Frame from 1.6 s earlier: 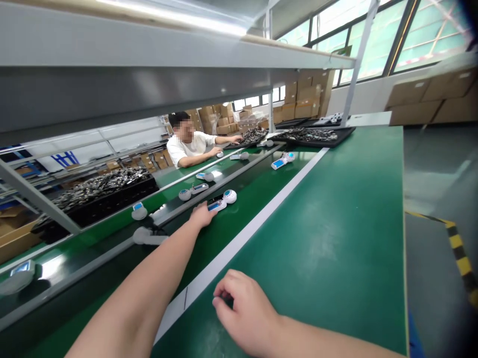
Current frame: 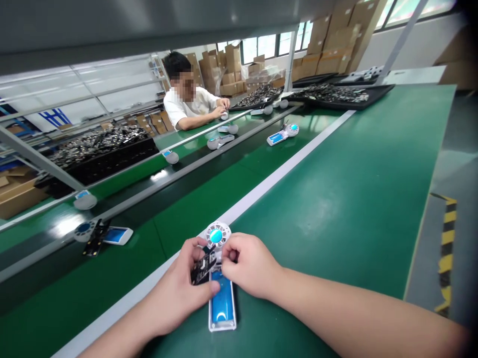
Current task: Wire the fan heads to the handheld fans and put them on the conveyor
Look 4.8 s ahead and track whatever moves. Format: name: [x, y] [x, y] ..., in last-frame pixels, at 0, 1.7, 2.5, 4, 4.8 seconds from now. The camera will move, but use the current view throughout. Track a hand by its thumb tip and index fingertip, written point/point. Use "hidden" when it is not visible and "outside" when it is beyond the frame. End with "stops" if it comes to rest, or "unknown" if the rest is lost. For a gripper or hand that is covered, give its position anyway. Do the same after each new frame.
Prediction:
white handheld fan with blue battery: [220, 278] hidden [33, 278] stops
white handheld fan with blue battery: [283, 134] [283, 134] [264, 187] [219, 273] [229, 287]
right hand: [228, 263]/[227, 264] [217, 258]/[214, 256] [246, 212]/[244, 217] [222, 272]/[224, 276] [227, 265]/[229, 269]

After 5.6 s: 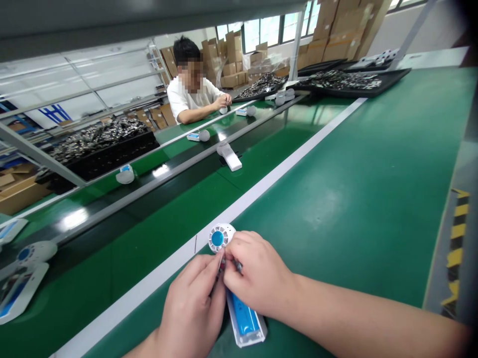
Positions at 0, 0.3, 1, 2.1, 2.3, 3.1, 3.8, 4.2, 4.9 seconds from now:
white handheld fan with blue battery: [235, 290] [238, 287] [32, 277] [32, 277] [32, 277] [32, 277] [32, 277] [32, 277] hidden
white handheld fan with blue battery: [229, 156] [229, 156] [209, 160] [225, 262] [227, 264] [227, 273] [235, 275] [237, 274] [128, 224]
left hand: [221, 275]/[236, 253] [221, 270]/[231, 257] [224, 167]/[208, 163] [211, 249]/[213, 237] [206, 249]/[212, 237] [217, 257]/[218, 241] [219, 267]/[229, 250] [219, 271]/[233, 250] [219, 169]/[211, 156]
right hand: [232, 262]/[232, 269] [230, 260]/[231, 267] [233, 243]/[228, 242] [238, 239]/[241, 248] [233, 247]/[225, 240] [232, 260]/[227, 266] [233, 258]/[232, 265] [233, 254]/[236, 268] [231, 243]/[222, 232]

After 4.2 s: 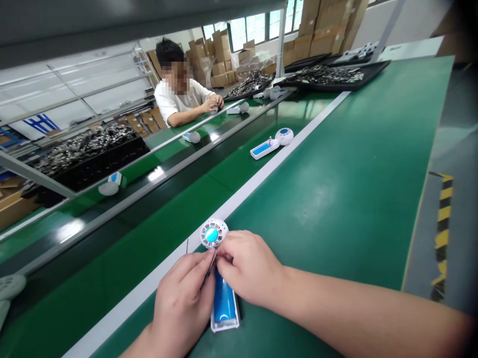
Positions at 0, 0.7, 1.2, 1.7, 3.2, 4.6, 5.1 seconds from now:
white handheld fan with blue battery: [221, 276] [111, 236] [111, 236] [111, 236] [111, 236] hidden hidden
white handheld fan with blue battery: [272, 144] [272, 144] [256, 162] [229, 263] [226, 269] [107, 220] outside
white handheld fan with blue battery: hidden hidden hidden hidden [264, 115] [264, 115] [229, 137]
left hand: [209, 273]/[222, 252] [207, 172]/[199, 160] [238, 179]/[235, 171] [226, 273]/[224, 247] [215, 252]/[225, 236] [148, 220]/[147, 210] [191, 241]/[200, 229]
right hand: [223, 256]/[226, 270] [219, 246]/[211, 235] [244, 204]/[242, 208] [230, 231]/[225, 239] [227, 248]/[228, 256] [219, 202]/[218, 208] [222, 151]/[225, 146]

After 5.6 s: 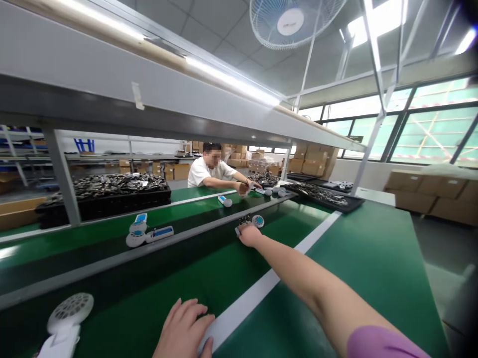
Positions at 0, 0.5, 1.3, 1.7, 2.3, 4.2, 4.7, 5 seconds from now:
white handheld fan with blue battery: [250, 226] [229, 324] [223, 349] outside outside [173, 308] [104, 347] [104, 347]
white handheld fan with blue battery: hidden [274, 230] [274, 230] [274, 230] [274, 230] [274, 230] [254, 244] [251, 255]
left hand: [207, 336]/[218, 322] [203, 322]/[203, 283] [214, 345]/[215, 310] [220, 340]/[217, 309] [216, 353]/[223, 318] [159, 317]/[150, 306] [241, 263]/[235, 257] [234, 268]/[229, 266]
right hand: [237, 237]/[237, 230] outside [233, 348]/[229, 356] [226, 355]/outside outside unknown

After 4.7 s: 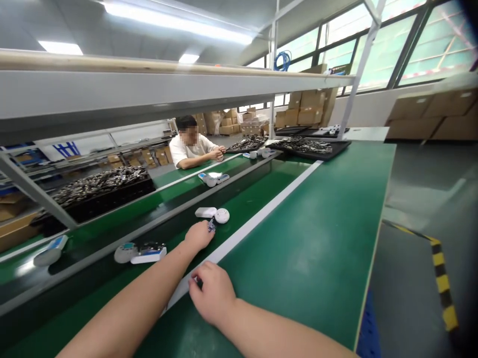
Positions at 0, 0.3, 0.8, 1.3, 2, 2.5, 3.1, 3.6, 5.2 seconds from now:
white handheld fan with blue battery: [212, 215] [204, 225] [160, 311] [159, 342] [160, 327] [165, 323] [173, 328] [177, 333] [19, 337]
left hand: [213, 230]/[210, 225] [204, 236]/[202, 234] [169, 291]/[166, 292] [175, 332]/[166, 331] [169, 332]/[176, 304] [166, 323]/[172, 300] [173, 327]/[183, 301] [172, 331]/[182, 302] unknown
right hand: [195, 281]/[193, 283] [208, 261]/[208, 246] [192, 278]/[197, 252] [186, 296]/[192, 303] [185, 306]/[178, 313] [180, 319]/[178, 320] [185, 316]/[181, 322] [186, 318]/[185, 323] unknown

